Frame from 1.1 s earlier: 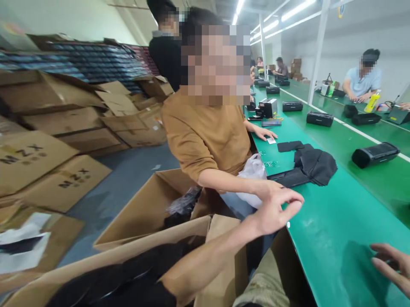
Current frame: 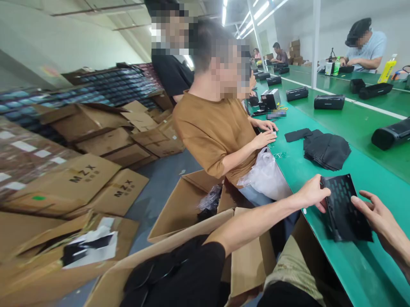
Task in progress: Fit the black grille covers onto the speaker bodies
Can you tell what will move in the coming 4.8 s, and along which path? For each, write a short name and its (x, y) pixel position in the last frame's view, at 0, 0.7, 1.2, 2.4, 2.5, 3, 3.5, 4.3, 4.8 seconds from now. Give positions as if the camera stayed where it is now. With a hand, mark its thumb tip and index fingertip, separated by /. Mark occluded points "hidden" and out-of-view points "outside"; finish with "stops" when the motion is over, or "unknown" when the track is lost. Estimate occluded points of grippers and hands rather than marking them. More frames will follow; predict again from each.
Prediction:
black perforated grille cover: (343, 211) (380, 250) (385, 256) (389, 257) (389, 256) (388, 256) (389, 257) (385, 252) (383, 251)
black fabric liner sheet: (347, 207) (372, 254) (375, 263) (376, 262) (376, 262) (376, 261) (380, 263) (381, 259) (380, 259)
left hand: (334, 195)/(328, 187) (351, 219)/(347, 215) (357, 224)/(350, 219) (356, 223)/(351, 218) (356, 223)/(351, 218) (355, 223)/(352, 218) (352, 223)/(354, 220) (356, 221)/(358, 220) (354, 220)/(358, 218)
right hand: (351, 196)/(357, 193) (405, 268)/(403, 265) outside outside outside (409, 279)/outside outside outside outside

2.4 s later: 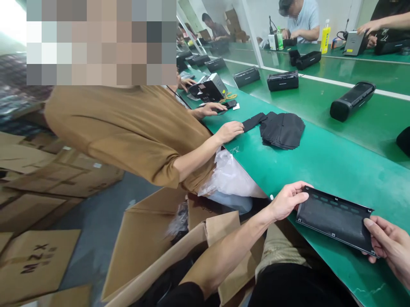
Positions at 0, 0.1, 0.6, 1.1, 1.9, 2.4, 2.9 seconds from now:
right hand: (361, 220)/(365, 229) (362, 220)/(364, 229) (359, 222)/(364, 228) (362, 228)/(371, 236) (368, 218)/(372, 227) (365, 221)/(370, 228) (365, 223)/(368, 224)

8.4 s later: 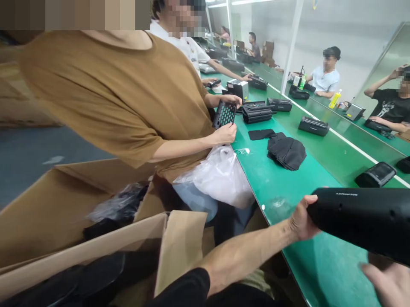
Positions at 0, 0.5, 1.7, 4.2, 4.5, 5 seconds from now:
black perforated grille cover: (364, 217) (348, 228) (353, 231) hidden hidden hidden
black speaker body: (364, 225) (346, 230) (352, 233) hidden hidden hidden
black perforated grille cover: hidden hidden (280, 132) (257, 125) (297, 217) (295, 238)
left hand: (317, 197)/(336, 194) (328, 226)/(327, 186) (329, 216)/(327, 192) (249, 132)/(249, 130) (269, 225)/(267, 220) (292, 165)/(292, 151)
right hand: (347, 247)/(356, 236) (359, 250)/(366, 214) (381, 262)/(380, 238) (294, 172)/(298, 175) (294, 166)/(298, 170) (297, 165)/(298, 171)

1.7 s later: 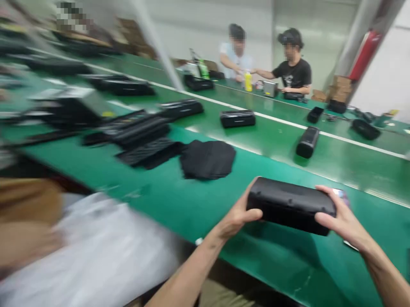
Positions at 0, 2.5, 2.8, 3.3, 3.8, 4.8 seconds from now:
black perforated grille cover: (147, 153) (144, 149) (257, 218) (265, 235) stops
black fabric liner sheet: hidden hidden hidden hidden (260, 151) (256, 221)
left hand: (262, 211)/(264, 182) (112, 171)/(115, 166) (207, 265)/(210, 257) (224, 173)/(216, 158) (221, 175)/(218, 158) (257, 213)/(257, 207)
right hand: (313, 218)/(313, 193) (228, 179)/(238, 178) (226, 173)/(236, 173) (229, 170)/(236, 174) (271, 146)/(273, 147) (267, 202)/(271, 192)

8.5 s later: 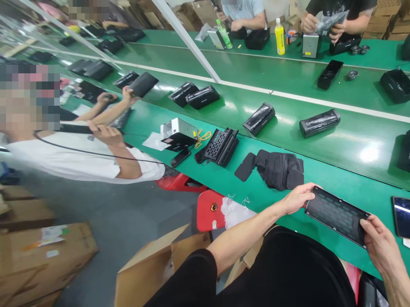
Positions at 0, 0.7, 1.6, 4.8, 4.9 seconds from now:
black perforated grille cover: (337, 216) (345, 216) (368, 201) (360, 172) (362, 181)
black fabric liner sheet: (337, 217) (344, 217) (366, 204) hidden hidden
black speaker body: (405, 152) (405, 152) (405, 152) (368, 170) (371, 178)
left hand: (316, 200)/(323, 192) (323, 201)/(327, 192) (343, 187)/(346, 182) (343, 168)/(348, 145) (336, 180)/(362, 151)
right hand: (359, 218)/(366, 220) (368, 214)/(372, 219) (397, 212)/(386, 216) (354, 202)/(395, 181) (362, 210)/(399, 184)

